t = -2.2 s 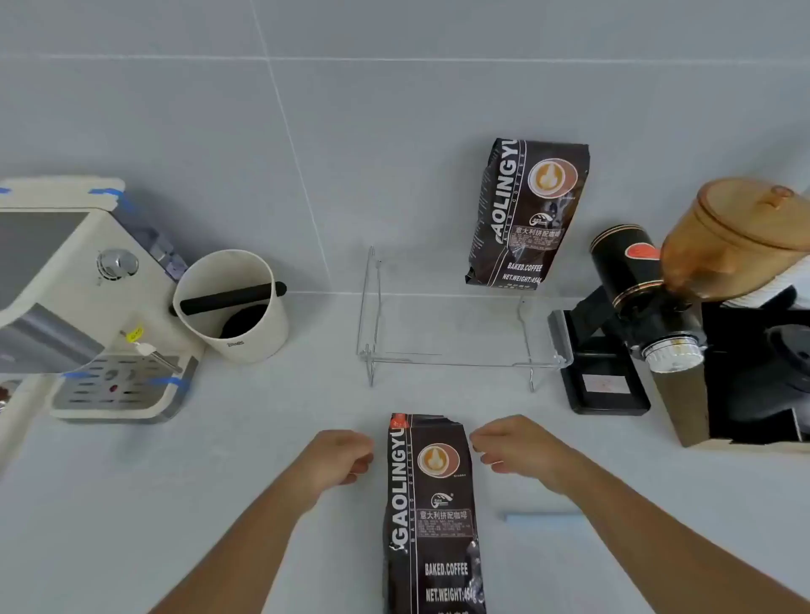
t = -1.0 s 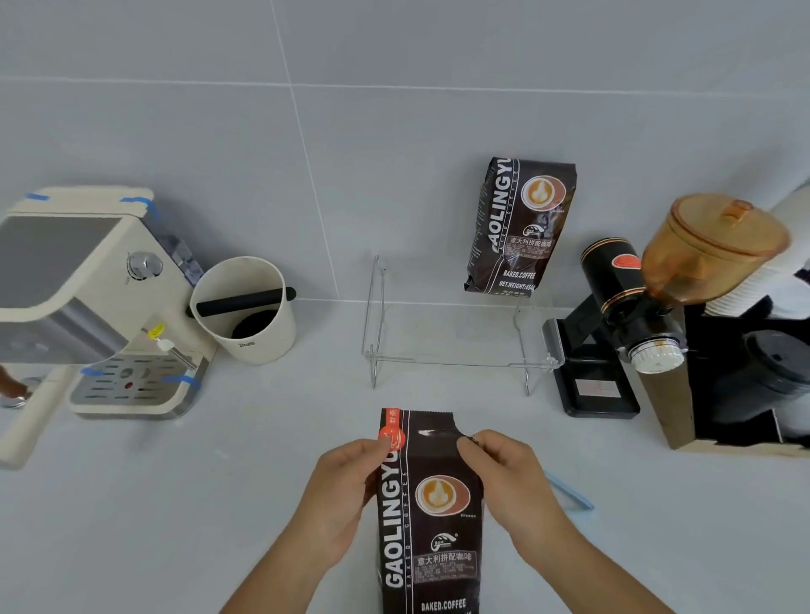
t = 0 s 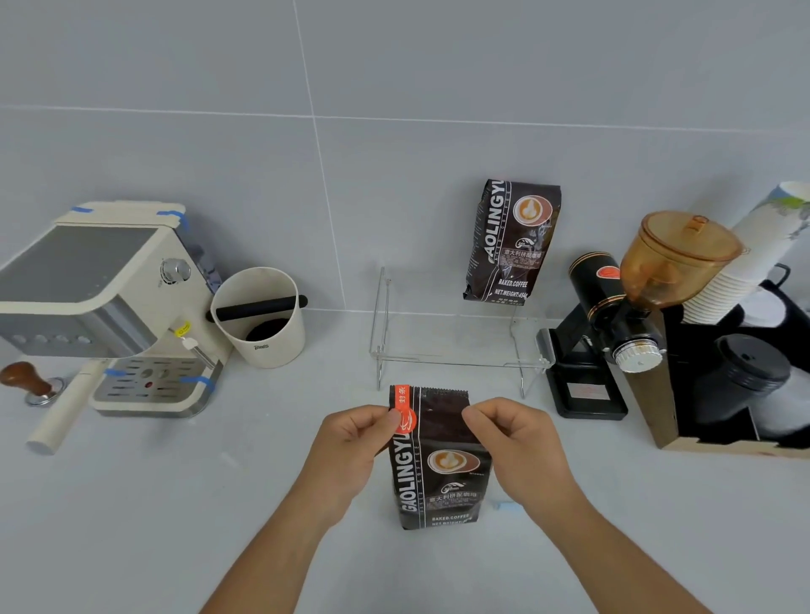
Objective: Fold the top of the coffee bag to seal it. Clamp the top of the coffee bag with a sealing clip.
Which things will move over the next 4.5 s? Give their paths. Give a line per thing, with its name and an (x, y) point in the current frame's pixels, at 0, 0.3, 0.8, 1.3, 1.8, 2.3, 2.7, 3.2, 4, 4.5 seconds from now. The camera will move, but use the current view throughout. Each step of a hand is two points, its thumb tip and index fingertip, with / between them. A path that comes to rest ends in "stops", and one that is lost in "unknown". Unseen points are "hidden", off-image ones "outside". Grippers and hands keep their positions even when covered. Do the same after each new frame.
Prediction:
dark brown coffee bag with red sticker: (438, 466) (441, 466) (439, 468) (437, 475) (438, 475) (439, 482) (442, 488) (448, 488) (454, 484) (447, 488)
light blue sealing clip: (509, 506) (509, 506) (509, 506) (509, 506) (509, 506) (509, 506) (509, 506) (509, 506) (545, 469) (550, 449)
left hand: (398, 412)/(415, 423) (398, 416)/(413, 423) (404, 423)/(413, 397) (416, 420)/(423, 418) (411, 422)/(416, 420) (419, 452)/(427, 423) (416, 454)/(427, 451) (409, 456)/(426, 453) (403, 457)/(429, 453) (398, 464)/(407, 455)
right hand: (464, 413)/(460, 428) (469, 413)/(464, 427) (455, 424)/(453, 410) (451, 422)/(450, 429) (455, 420)/(449, 415) (446, 444)/(437, 424) (459, 453)/(445, 447) (484, 452)/(469, 447) (577, 488)/(576, 502) (584, 476)/(582, 485)

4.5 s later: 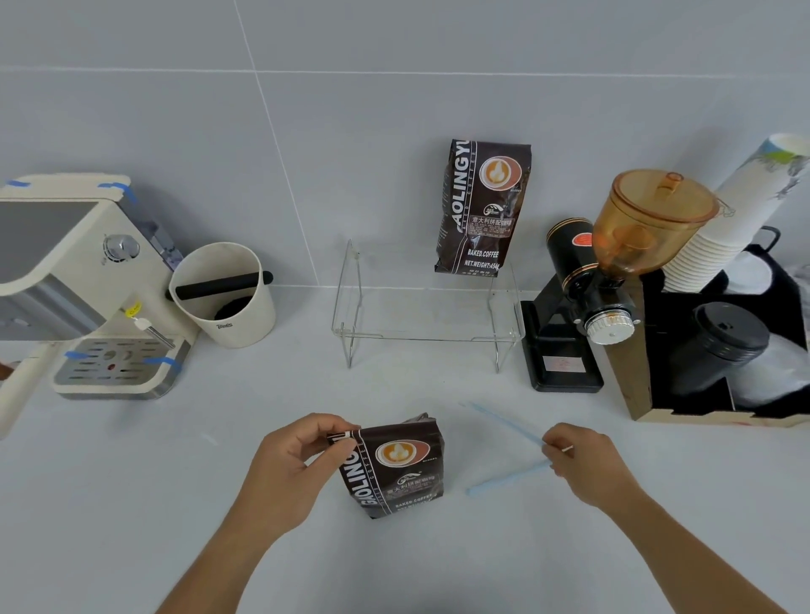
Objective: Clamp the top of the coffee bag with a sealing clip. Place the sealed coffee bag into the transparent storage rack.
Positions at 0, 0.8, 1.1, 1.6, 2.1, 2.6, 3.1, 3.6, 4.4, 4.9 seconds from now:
light blue sealing clip: (511, 425) (390, 400) (370, 407) (370, 409) (369, 415) (357, 422) (357, 428) (360, 434) (375, 414) (377, 416)
left hand: (348, 444)/(355, 436) (346, 431)/(358, 421) (345, 432)/(346, 420) (339, 426)/(346, 413) (333, 428)/(339, 414) (343, 438)/(352, 398) (340, 436)/(313, 425) (338, 434)/(306, 439) (351, 469)/(354, 429) (354, 483)/(361, 450)
right hand: (551, 450)/(548, 460) (452, 403)/(447, 406) (437, 425)/(427, 414) (439, 441)/(426, 418) (439, 435)/(427, 420) (436, 432)/(423, 420) (427, 431)/(415, 425) (423, 432)/(419, 419) (435, 467)/(428, 453) (429, 471)/(425, 461)

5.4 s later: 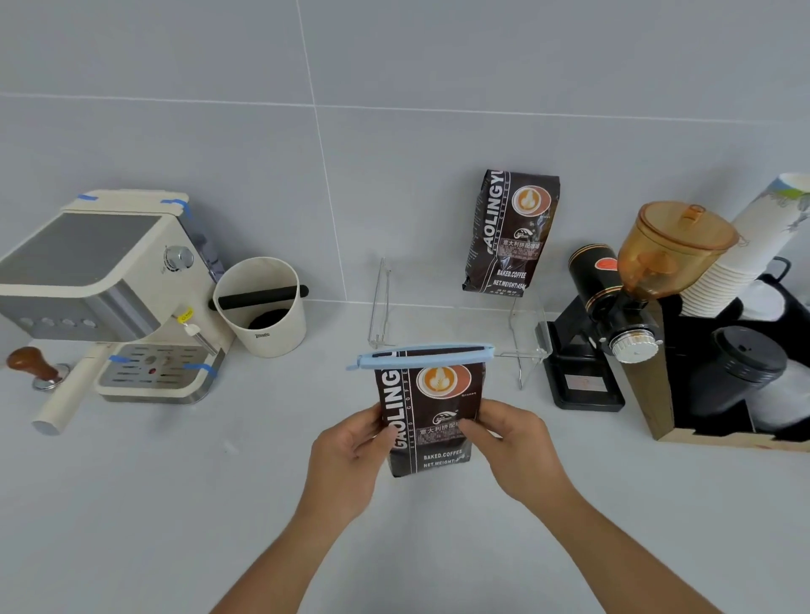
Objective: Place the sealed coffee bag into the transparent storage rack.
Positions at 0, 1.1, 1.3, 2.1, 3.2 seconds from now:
dark brown coffee bag with red sticker: (429, 411) (425, 197) (421, 204) (420, 230) (421, 229)
light blue sealing clip: (424, 358) (424, 116) (421, 139) (419, 185) (419, 173)
left hand: (389, 433)/(394, 405) (380, 207)/(391, 180) (383, 215)/(393, 194) (393, 235)/(399, 224) (401, 238)/(400, 223)
right hand: (463, 422)/(451, 408) (458, 217)/(447, 201) (449, 224)/(438, 207) (441, 245)/(431, 223) (441, 240)/(434, 227)

